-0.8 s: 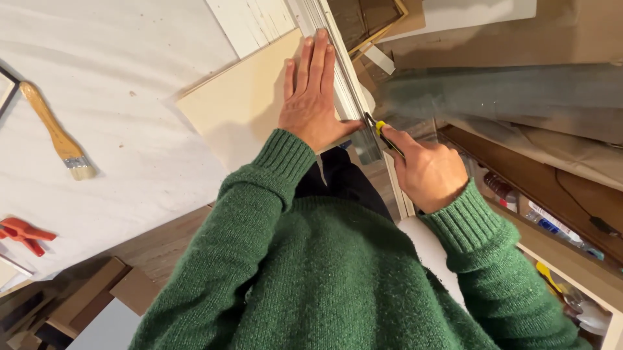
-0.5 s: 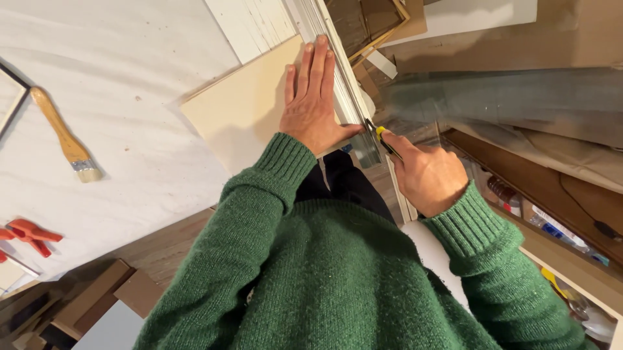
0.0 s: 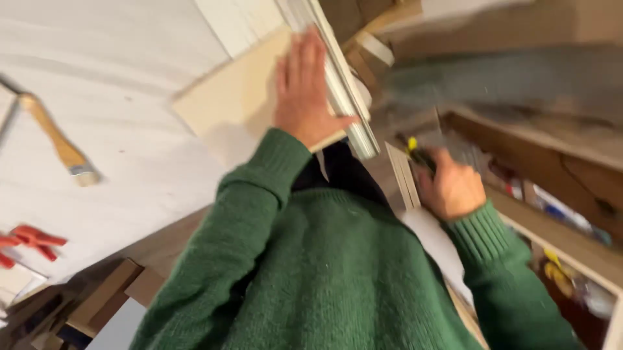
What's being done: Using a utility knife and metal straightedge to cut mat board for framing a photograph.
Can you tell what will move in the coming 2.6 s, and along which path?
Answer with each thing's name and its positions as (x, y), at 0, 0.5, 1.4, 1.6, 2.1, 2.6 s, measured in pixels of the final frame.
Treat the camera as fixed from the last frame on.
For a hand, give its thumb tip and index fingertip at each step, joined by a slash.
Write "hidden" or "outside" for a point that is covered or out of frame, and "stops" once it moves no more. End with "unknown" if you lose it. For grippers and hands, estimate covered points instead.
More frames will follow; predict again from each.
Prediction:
yellow and black utility knife: (419, 154) (398, 140) (389, 123) (398, 109) (389, 52) (382, 41)
metal straightedge: (336, 76) (328, 87) (94, 70) (98, 60) stops
left hand: (355, 132)/(316, 53) (351, 128)/(309, 53) (118, 120)/(92, 98) (149, 124)/(119, 100) (286, 150)/(283, 125) (288, 149)/(287, 122)
right hand: (413, 182)/(424, 170) (371, 161)/(384, 153) (363, 149)/(374, 143) (372, 132)/(383, 128) (369, 82)/(382, 81) (367, 73)/(384, 66)

